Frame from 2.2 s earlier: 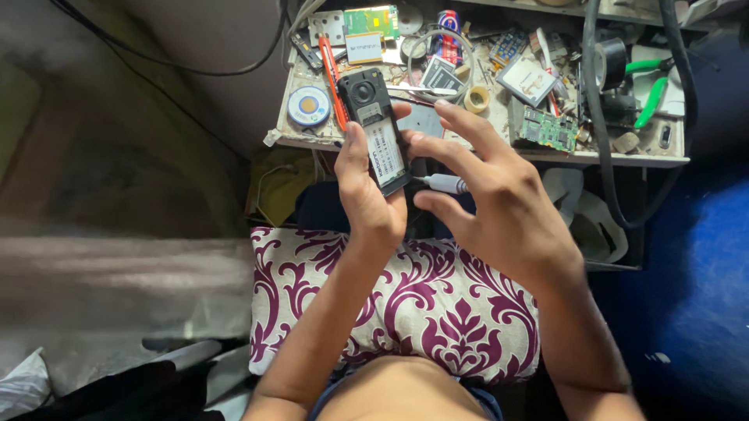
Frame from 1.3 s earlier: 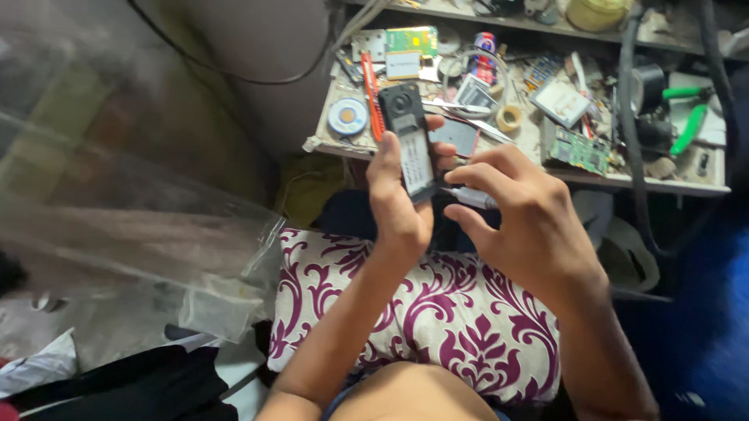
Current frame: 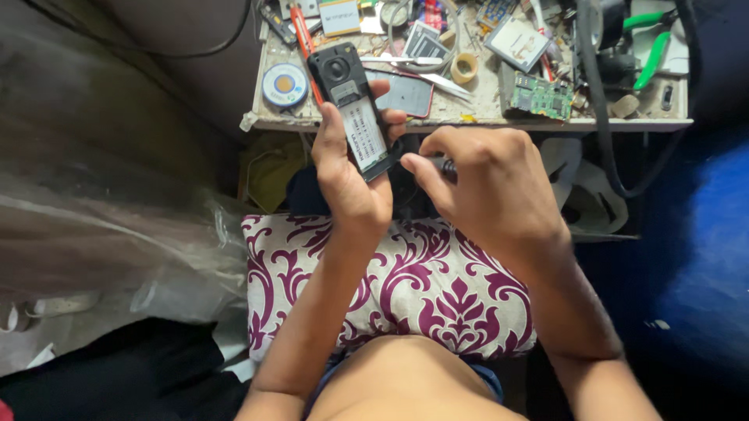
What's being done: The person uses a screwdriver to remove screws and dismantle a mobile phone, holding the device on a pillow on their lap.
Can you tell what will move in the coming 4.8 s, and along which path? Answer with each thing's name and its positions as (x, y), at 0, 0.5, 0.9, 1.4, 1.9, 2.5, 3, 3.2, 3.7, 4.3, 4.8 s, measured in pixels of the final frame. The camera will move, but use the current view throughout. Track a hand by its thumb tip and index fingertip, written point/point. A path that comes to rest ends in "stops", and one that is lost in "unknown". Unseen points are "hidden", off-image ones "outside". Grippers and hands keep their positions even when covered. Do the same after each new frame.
black and red keypad mobile phone: (352, 111) (351, 110) (350, 119) (359, 94) (373, 45) (374, 85) (380, 83) (379, 79) (376, 68) stops
gray precision screwdriver: (448, 167) (440, 165) (443, 169) (446, 152) (488, 85) (474, 99) (443, 112) (451, 114) (425, 104) (443, 100) (445, 99)
left hand: (318, 107)/(361, 80) (316, 109)/(364, 87) (313, 109)/(354, 89) (324, 86)/(364, 57) (335, 38)/(388, 17) (344, 79)/(384, 51) (348, 77)/(384, 49) (347, 71)/(387, 47) (344, 53)/(399, 36) (348, 54)/(390, 28) (343, 58)/(384, 29)
right hand: (409, 164)/(428, 155) (394, 164)/(424, 150) (404, 160)/(428, 156) (423, 167)/(424, 144) (435, 90)/(465, 60) (431, 105)/(462, 95) (413, 108)/(442, 105) (422, 118)/(449, 103) (399, 110)/(410, 74) (417, 118)/(438, 86) (413, 107)/(439, 70)

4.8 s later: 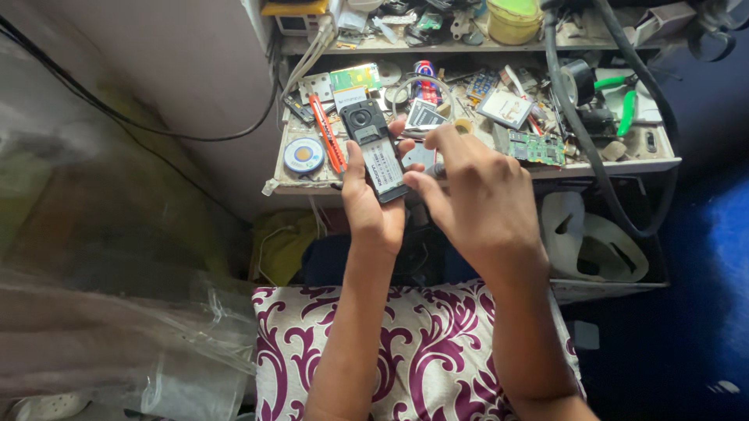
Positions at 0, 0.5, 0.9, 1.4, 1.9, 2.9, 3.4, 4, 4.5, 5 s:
gray precision screwdriver: (439, 171) (436, 171) (441, 170) (426, 178) (427, 178) (426, 177) (421, 180) (434, 169) (424, 175) (417, 175)
right hand: (412, 179)/(431, 148) (419, 182)/(424, 146) (425, 179)/(425, 144) (444, 183)/(410, 150) (421, 203)/(409, 156) (413, 189)/(401, 152) (427, 189)/(396, 156) (415, 181)/(414, 124) (417, 190)/(391, 135) (410, 185)/(376, 133)

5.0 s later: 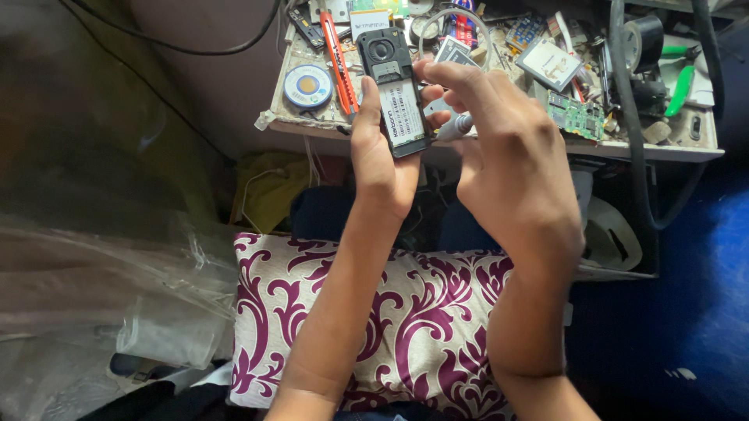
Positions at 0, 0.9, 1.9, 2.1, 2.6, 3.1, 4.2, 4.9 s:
black and red keypad mobile phone: (393, 91) (391, 96) (395, 96) (396, 93) (394, 92) (393, 92) (392, 91) (359, 101)
gray precision screwdriver: (460, 124) (473, 121) (465, 127) (470, 124) (476, 133) (478, 131) (481, 130) (522, 99)
left hand: (361, 80)/(412, 64) (360, 84)/(405, 59) (367, 84)/(413, 66) (366, 84)/(409, 61) (360, 83)/(402, 55) (359, 84)/(403, 56) (358, 85)/(402, 55) (328, 102)/(352, 62)
right hand: (445, 136)/(424, 59) (437, 152)/(443, 67) (433, 144)/(429, 64) (459, 142)/(434, 62) (447, 150)/(454, 98) (457, 142)/(460, 89) (459, 140)/(464, 90) (503, 89)/(513, 81)

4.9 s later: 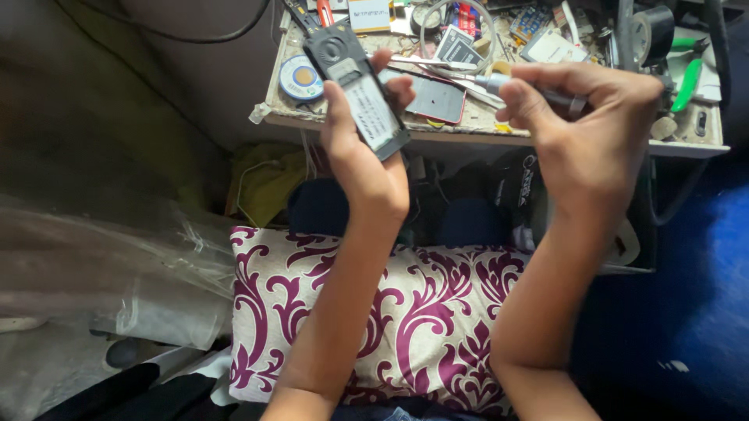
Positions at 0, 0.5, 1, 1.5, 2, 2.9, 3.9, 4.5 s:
black and red keypad mobile phone: (356, 91) (343, 87) (352, 87) (349, 87) (350, 85) (351, 88) (346, 88) (346, 79)
gray precision screwdriver: (527, 91) (493, 94) (484, 76) (452, 84) hidden hidden (511, 58) (464, 167)
left hand: (323, 92)/(348, 50) (307, 82)/(339, 40) (315, 82)/(349, 43) (314, 81)/(347, 43) (312, 79)/(348, 40) (314, 83)/(349, 42) (310, 85)/(340, 44) (312, 85)/(332, 42)
right hand: (507, 81)/(517, 72) (505, 100)/(481, 99) (479, 78)/(470, 84) (428, 90)/(440, 94) (448, 84)/(450, 82) (439, 92)/(478, 92) (500, 85)/(481, 41) (454, 173)/(460, 151)

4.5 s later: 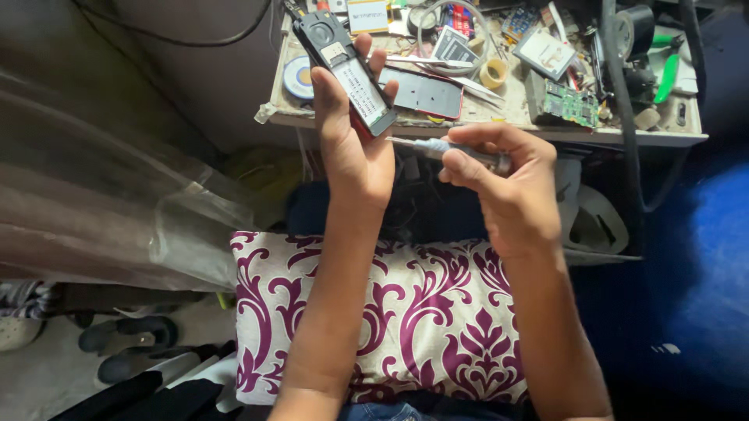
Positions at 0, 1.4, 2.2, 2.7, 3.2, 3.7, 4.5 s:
black and red keypad mobile phone: (345, 74) (341, 76) (344, 74) (344, 76) (344, 78) (380, 46) (369, 49)
gray precision screwdriver: (459, 151) (424, 143) (425, 137) (427, 149) (441, 125) (486, 70) (437, 90)
left hand: (314, 79)/(330, 40) (303, 82)/(334, 42) (305, 87)/(334, 44) (307, 84)/(340, 45) (310, 84)/(339, 45) (389, 20)/outside (369, 44)/(358, 24)
right hand: (450, 156)/(454, 137) (403, 126)/(420, 131) (401, 136)/(410, 122) (408, 157)/(401, 147) (418, 136)/(426, 116) (502, 80)/(494, 45) (443, 137)/(412, 80)

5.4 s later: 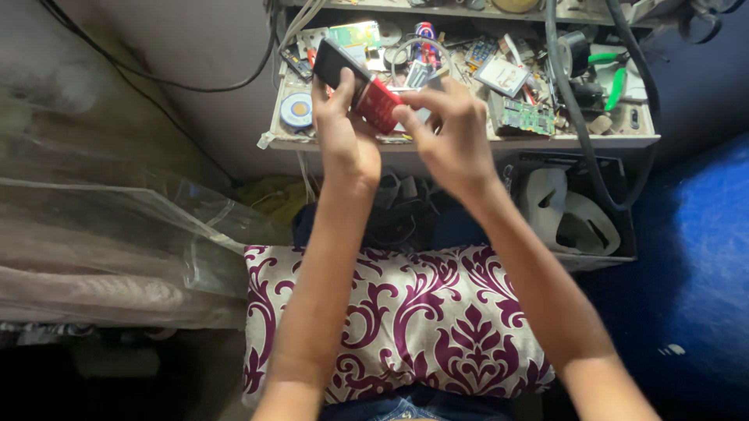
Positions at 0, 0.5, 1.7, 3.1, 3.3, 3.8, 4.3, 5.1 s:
black and red keypad mobile phone: (358, 87) (363, 162) (398, 177) (402, 168) (402, 170) stops
gray precision screwdriver: (434, 82) (503, 43) hidden (442, 51) stops
thin metal pry tool: (392, 75) (392, 75) (372, 77) (474, 56) (469, 62) (463, 71) stops
left hand: (343, 71)/(336, 57) (327, 143)/(358, 104) (355, 150)/(408, 118) (365, 150)/(411, 130) (365, 151)/(412, 133) (366, 153)/(415, 138) stops
right hand: (393, 109)/(398, 91) (493, 55)/(502, 28) (401, 86)/(404, 80) (499, 89)/(514, 79) (492, 94)/(508, 85) (485, 96)/(503, 88) (486, 99)/(500, 98) (490, 98)/(495, 108)

